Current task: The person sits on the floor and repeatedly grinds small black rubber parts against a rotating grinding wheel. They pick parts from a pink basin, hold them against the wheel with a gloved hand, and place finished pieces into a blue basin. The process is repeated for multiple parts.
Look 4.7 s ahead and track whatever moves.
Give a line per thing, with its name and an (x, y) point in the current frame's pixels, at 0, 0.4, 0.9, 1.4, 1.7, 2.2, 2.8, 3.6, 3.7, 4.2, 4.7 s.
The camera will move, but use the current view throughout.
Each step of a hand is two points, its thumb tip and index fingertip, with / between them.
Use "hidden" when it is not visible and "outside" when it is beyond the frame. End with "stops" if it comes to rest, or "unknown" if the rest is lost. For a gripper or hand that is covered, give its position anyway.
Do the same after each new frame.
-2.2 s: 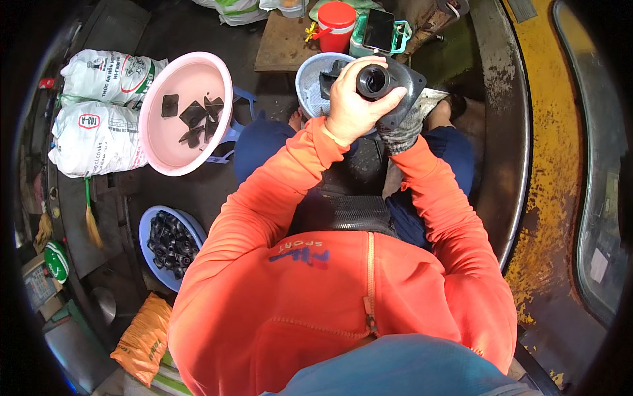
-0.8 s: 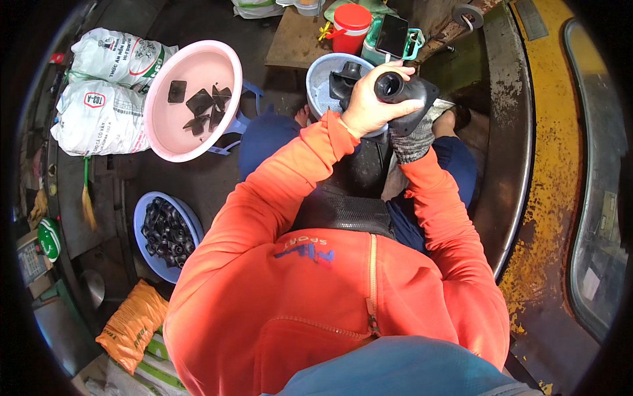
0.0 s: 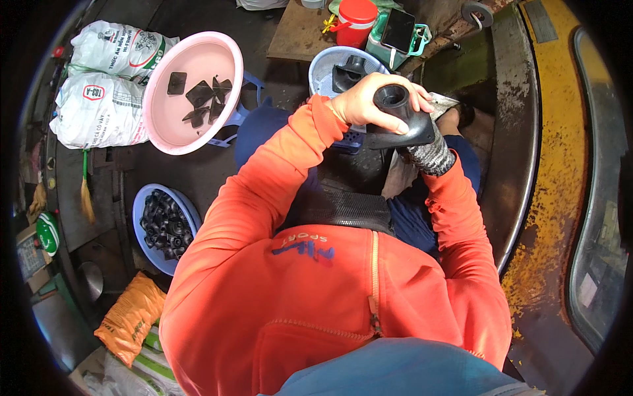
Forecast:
black plastic horn-shaped part: (398, 115) (395, 116) (416, 91) (410, 94) (406, 109) (411, 99) (402, 128) (412, 111) (410, 118) (384, 84) (397, 85)
trimming knife with black-wrapped handle: hidden hidden hidden hidden hidden hidden hidden hidden hidden (405, 167) (412, 140)
left hand: (402, 132)/(415, 111) (388, 132)/(417, 117) (425, 111)/(421, 68) (422, 110)/(416, 84) (413, 124)/(417, 98) (423, 113)/(416, 85) (398, 152)/(419, 129) (417, 124)/(420, 96) (414, 133)/(423, 106) (375, 79)/(404, 76) (390, 58)/(386, 53)
right hand: (382, 127)/(381, 101) (382, 122)/(387, 97) (393, 95)/(402, 73) (388, 108)/(387, 89) (384, 119)/(383, 101) (390, 110)/(392, 89) (382, 141)/(379, 117) (379, 119)/(384, 92) (384, 136)/(386, 101) (409, 107)/(391, 104) (424, 85)/(417, 75)

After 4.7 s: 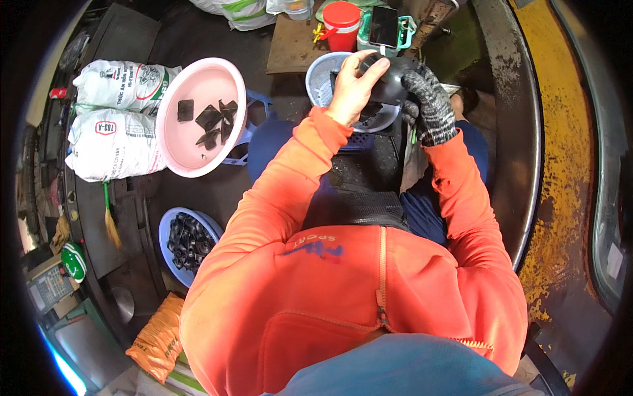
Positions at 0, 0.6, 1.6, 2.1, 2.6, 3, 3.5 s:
black plastic horn-shaped part: (387, 79) (357, 84) (358, 70) (374, 80) (362, 80) (352, 74) (354, 71)
trimming knife with black-wrapped handle: (412, 131) (395, 74) (385, 88) (384, 86) (383, 84) (382, 83) (379, 89)
left hand: (373, 54)/(371, 50) (339, 51)/(380, 58) (351, 79)/(360, 33) (381, 110)/(358, 29) (351, 70)/(375, 56) (344, 79)/(365, 40) (348, 85)/(363, 35)
right hand: (413, 74)/(405, 66) (401, 94)/(398, 73) (381, 99)/(370, 82) (396, 86)/(380, 73) (398, 93)/(394, 75) (389, 100)/(379, 79) (381, 111)/(371, 86)

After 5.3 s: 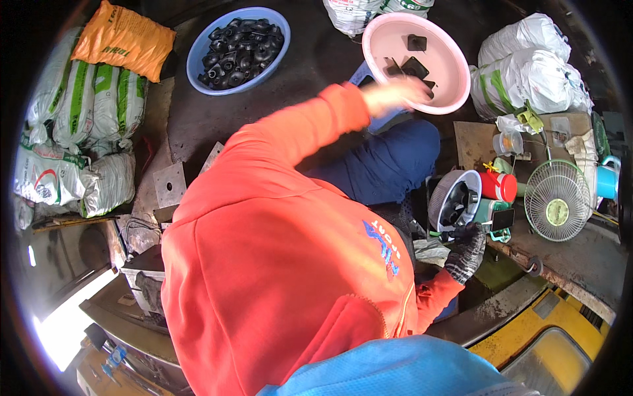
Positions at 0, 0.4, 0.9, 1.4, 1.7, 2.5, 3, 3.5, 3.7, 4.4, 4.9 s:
black plastic horn-shaped part: hidden hidden hidden hidden hidden hidden outside (522, 297) (499, 176) (417, 46) (408, 53)
trimming knife with black-wrapped handle: hidden (447, 256) (449, 197) (444, 197) (436, 196) (449, 226) (464, 243) (525, 273) (490, 156) (435, 61) (424, 219)
yellow sliding machine door with window: (546, 356) (546, 356) (528, 371) (537, 375) (558, 341) (561, 343) (561, 343) (561, 343) (561, 343) (567, 347) (561, 366)
left hand: (410, 117)/(424, 106) (458, 262)/(454, 265) (462, 196)/(463, 199) (457, 203)/(450, 198) (438, 207)/(434, 199) (445, 236)/(444, 235) (467, 251)/(465, 246) (527, 293)/(525, 290) (499, 175)/(494, 169) (446, 64)/(444, 63) (417, 225)/(419, 214)
right hand: (476, 231)/(469, 228) (475, 349)/(485, 350) outside outside (520, 370)/(518, 362) outside outside (510, 318)/(523, 309) (535, 346)/(539, 357) (525, 357)/(521, 359) outside

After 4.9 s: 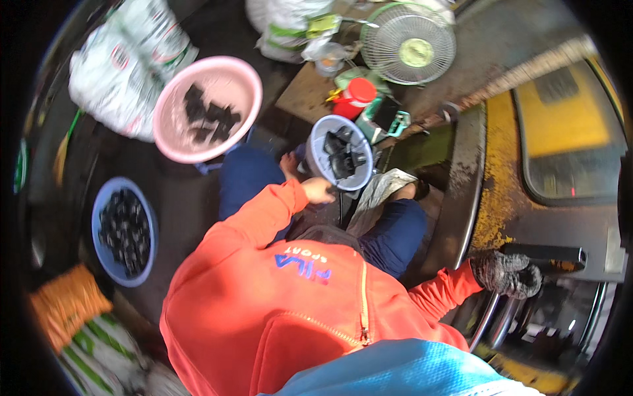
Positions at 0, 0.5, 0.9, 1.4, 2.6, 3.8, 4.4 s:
trimming knife with black-wrapped handle: (333, 192) hidden hidden hidden hidden hidden (367, 164)
yellow sliding machine door with window: (564, 158) (577, 199) (577, 223) (535, 231) stops
left hand: (332, 203)/(327, 193) (304, 202)/(303, 190) (303, 204)/(305, 192) (298, 197)/(298, 188) (289, 191)/(292, 191) (290, 190)/(291, 191) (353, 180)/(369, 174)
right hand: (528, 255)/(538, 271) (570, 241)/(588, 256) (561, 291)/(576, 299) (559, 302)/(570, 310) (553, 296)/(565, 295) (554, 298)/(565, 298) (541, 265)/(558, 268)

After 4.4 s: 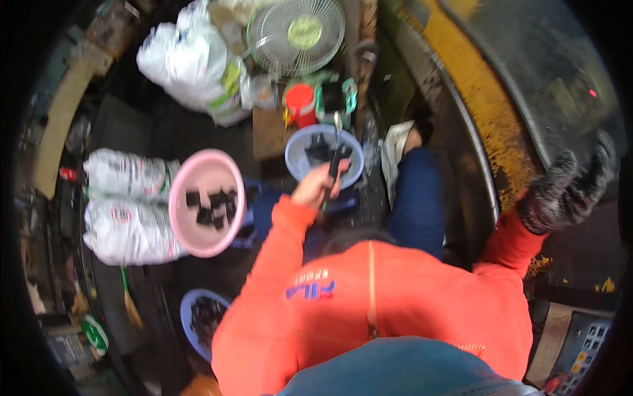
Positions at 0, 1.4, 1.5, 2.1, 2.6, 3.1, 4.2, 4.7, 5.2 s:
black plastic horn-shaped part: hidden (346, 144) (337, 122) (347, 117) (345, 125) (342, 142) (347, 146) (349, 129) (348, 133)
trimming knife with black-wrapped handle: (335, 158) (370, 103) (370, 112) hidden hidden hidden hidden hidden hidden
left hand: (331, 182)/(346, 164) (351, 148)/(342, 128) (342, 131)/(331, 108) (352, 121)/(332, 107) (347, 127)/(334, 115) (341, 150)/(349, 130) (353, 155)/(350, 135) (341, 146)/(341, 109) (356, 140)/(344, 122)
right hand: (555, 133)/(580, 120) (370, 110)/(371, 102) (372, 115)/(375, 111) unknown

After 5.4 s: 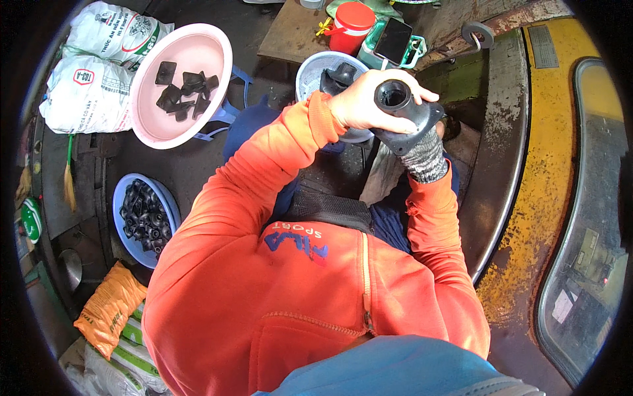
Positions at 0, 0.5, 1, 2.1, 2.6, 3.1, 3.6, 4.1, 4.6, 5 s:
black plastic horn-shaped part: (404, 112) (385, 136) (406, 99) (410, 99) (403, 128) (349, 43) (407, 74) (372, 47) (392, 75) (382, 88)
trimming knife with black-wrapped handle: hidden hidden hidden hidden hidden hidden hidden (411, 132) (406, 138) (428, 85)
left hand: (409, 133)/(416, 106) (375, 156)/(412, 135) (413, 113)/(411, 86) (419, 121)/(419, 84) (402, 150)/(420, 124) (326, 25)/(368, 17) (408, 101)/(400, 51) (353, 33)/(391, 44) (392, 62)/(393, 55) (372, 47)/(406, 61)
right hand: (375, 118)/(379, 94) (384, 121)/(382, 102) (381, 99)/(391, 80) (388, 95)/(398, 77) (379, 136)/(383, 102) (423, 91)/(396, 88) (422, 90)/(419, 79) (445, 88)/(426, 81) (432, 84)/(415, 74) (412, 83)/(421, 71)

